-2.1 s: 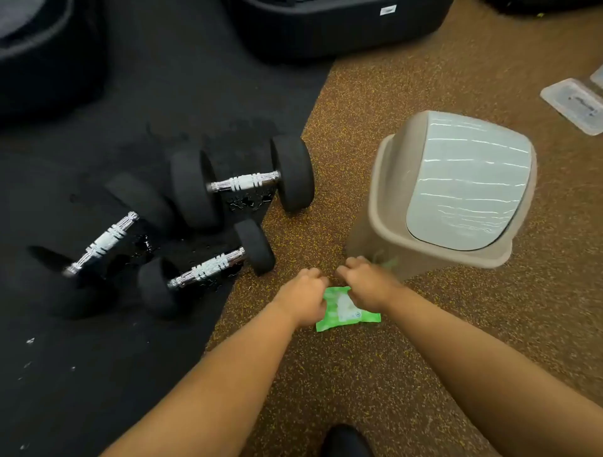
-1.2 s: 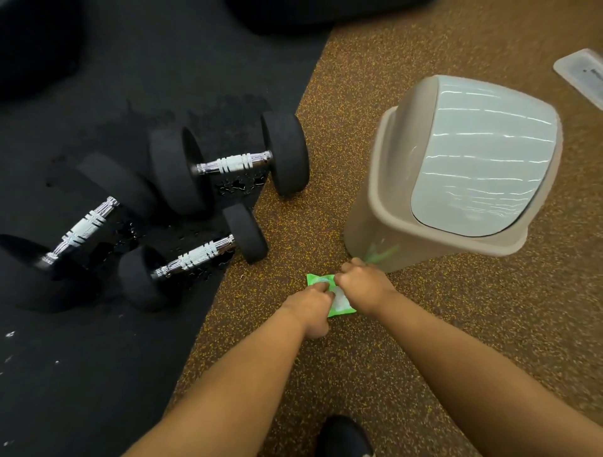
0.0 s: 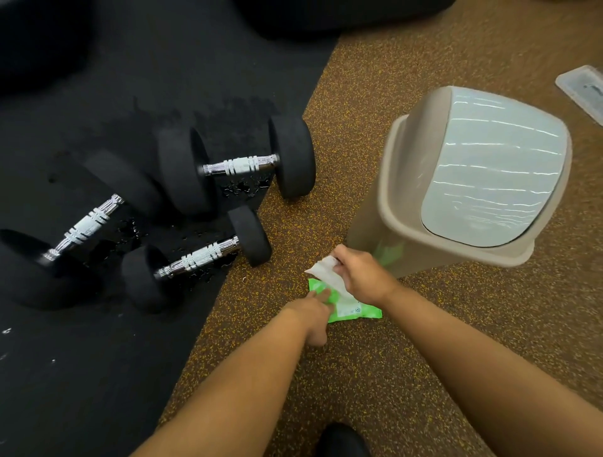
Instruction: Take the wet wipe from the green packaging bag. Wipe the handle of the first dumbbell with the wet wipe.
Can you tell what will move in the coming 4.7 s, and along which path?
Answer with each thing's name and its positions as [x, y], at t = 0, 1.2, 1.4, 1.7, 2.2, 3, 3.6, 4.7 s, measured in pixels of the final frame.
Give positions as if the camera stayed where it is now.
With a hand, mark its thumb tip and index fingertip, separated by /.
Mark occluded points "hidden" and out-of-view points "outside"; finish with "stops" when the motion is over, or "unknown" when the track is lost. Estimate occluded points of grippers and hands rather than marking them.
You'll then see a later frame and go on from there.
green wet wipe pack: [343, 302] [303, 311] stops
white wet wipe: [327, 271] [216, 242] [195, 244] [175, 251] [172, 250] [195, 263] [192, 259] [181, 267]
left hand: [317, 331]/[335, 301] [220, 251]/[212, 234] [190, 246]/[192, 236] [172, 249]/[169, 241] [150, 262]/[152, 243] [156, 281]/[145, 255] stops
right hand: [335, 268]/[336, 267] [220, 236]/[216, 230] [194, 236]/[194, 233] [173, 260]/[168, 239] [183, 250]/[176, 250] [213, 257]/[201, 251] [201, 265]/[200, 259] [190, 265]/[177, 252]

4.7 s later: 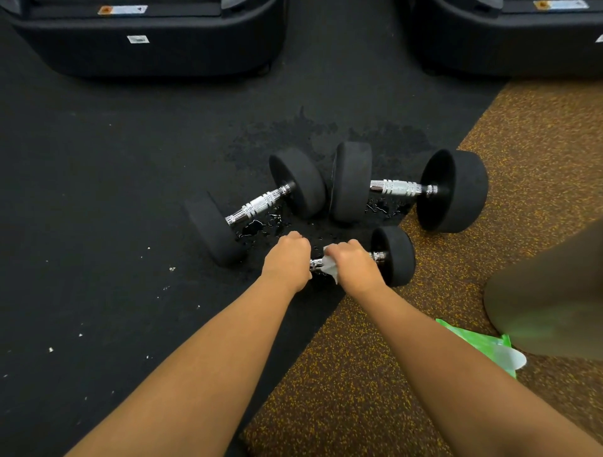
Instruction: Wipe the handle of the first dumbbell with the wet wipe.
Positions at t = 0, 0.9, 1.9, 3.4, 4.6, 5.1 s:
white wet wipe: [329, 266] [320, 267] [317, 263] [326, 261] [357, 249] [363, 248]
left hand: [307, 273]/[304, 246] [306, 270]/[304, 243] [310, 272]/[304, 230] [308, 268]/[304, 235] [305, 270]/[304, 242] [305, 270]/[303, 242]
right hand: [338, 266]/[329, 251] [327, 275]/[318, 267] [329, 282]/[320, 270] [335, 275]/[333, 270] [368, 276]/[363, 267] [368, 276]/[370, 263]

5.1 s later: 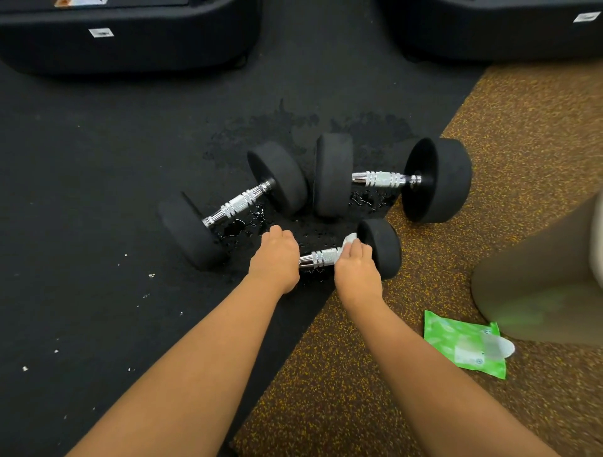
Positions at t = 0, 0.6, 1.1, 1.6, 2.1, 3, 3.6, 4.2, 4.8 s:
white wet wipe: [349, 243] [345, 252] [342, 249] [339, 245] [325, 257] [343, 251] [350, 248] [355, 243] [365, 251]
left hand: [288, 269]/[286, 241] [291, 270]/[286, 240] [289, 270]/[286, 241] [291, 268]/[287, 238] [311, 264]/[302, 236] [327, 255]/[332, 244] [343, 244]/[346, 238] [346, 235]/[348, 239] [358, 250]/[364, 246]
right hand: [354, 272]/[356, 258] [348, 271]/[357, 251] [348, 261]/[350, 259] [341, 261]/[344, 252] [333, 258]/[327, 242] [376, 246]/[378, 236] [377, 243]/[376, 233] [376, 245]/[375, 237] [374, 251]/[375, 240]

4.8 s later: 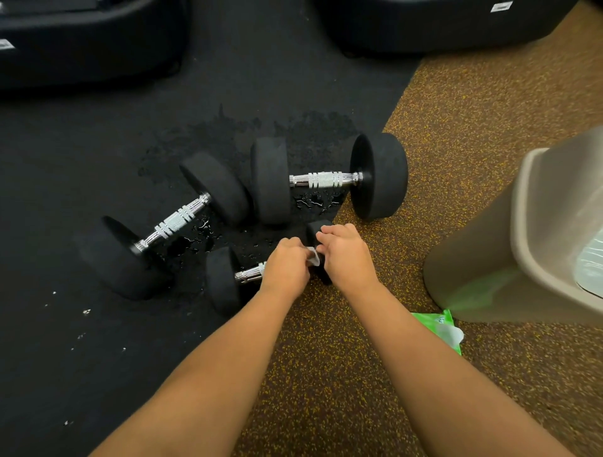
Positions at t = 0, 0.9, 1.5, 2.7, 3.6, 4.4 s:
white wet wipe: [313, 256] [312, 261] [309, 263] [300, 250] [308, 250] [301, 263]
left hand: [306, 256]/[313, 250] [311, 266]/[312, 256] [306, 266]/[303, 259] [290, 250]/[293, 247] [298, 255]/[302, 251] [300, 279]/[302, 267]

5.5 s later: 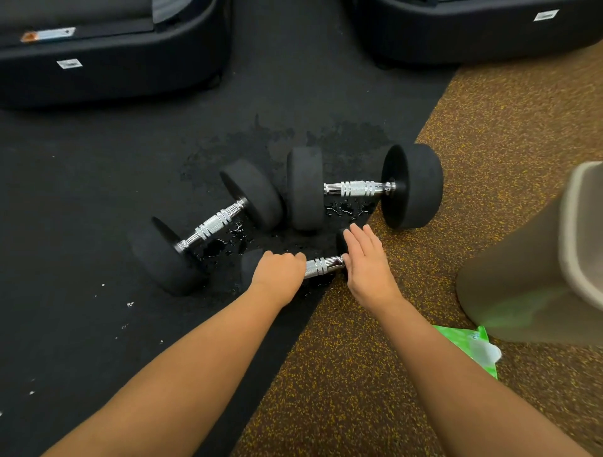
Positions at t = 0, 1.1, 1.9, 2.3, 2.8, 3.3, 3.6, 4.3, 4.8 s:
white wet wipe: [307, 269] [315, 269] [314, 269] [305, 274] [303, 274] [312, 275] [314, 270] [319, 265] [333, 261]
left hand: [285, 269]/[293, 258] [301, 279]/[303, 267] [299, 273]/[307, 258] [286, 275]/[294, 259] [293, 296]/[297, 265] [301, 276]/[311, 262] [314, 275]/[313, 261] [324, 266]/[318, 254] [331, 256]/[321, 258]

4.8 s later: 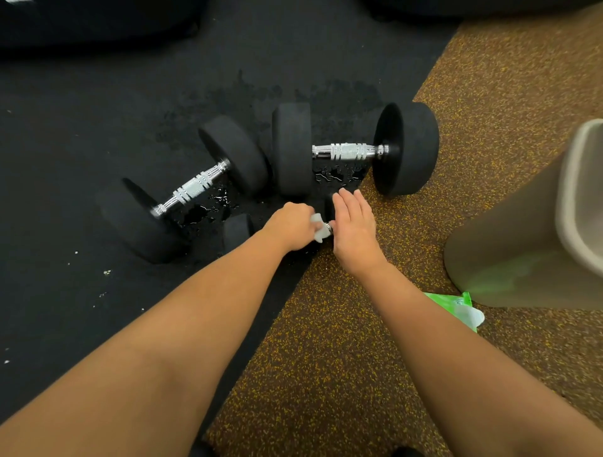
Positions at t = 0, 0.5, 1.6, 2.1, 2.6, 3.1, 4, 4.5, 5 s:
white wet wipe: [320, 227] [318, 228] [294, 239] [289, 250] [306, 249] [297, 241] [299, 247] [275, 256] [270, 244]
left hand: [319, 222]/[309, 224] [311, 221]/[305, 222] [271, 230]/[279, 223] [269, 230]/[279, 226] [293, 233]/[302, 219] [278, 234]/[282, 229] [285, 236]/[290, 233] [270, 241]/[278, 232] [263, 238]/[261, 232]
right hand: [333, 222]/[338, 199] [333, 223]/[339, 197] [335, 223]/[339, 196] [336, 223]/[340, 196] [337, 224]/[340, 195] [340, 230]/[339, 198] [313, 246]/[309, 230] [281, 255]/[280, 240] [280, 245]/[277, 232]

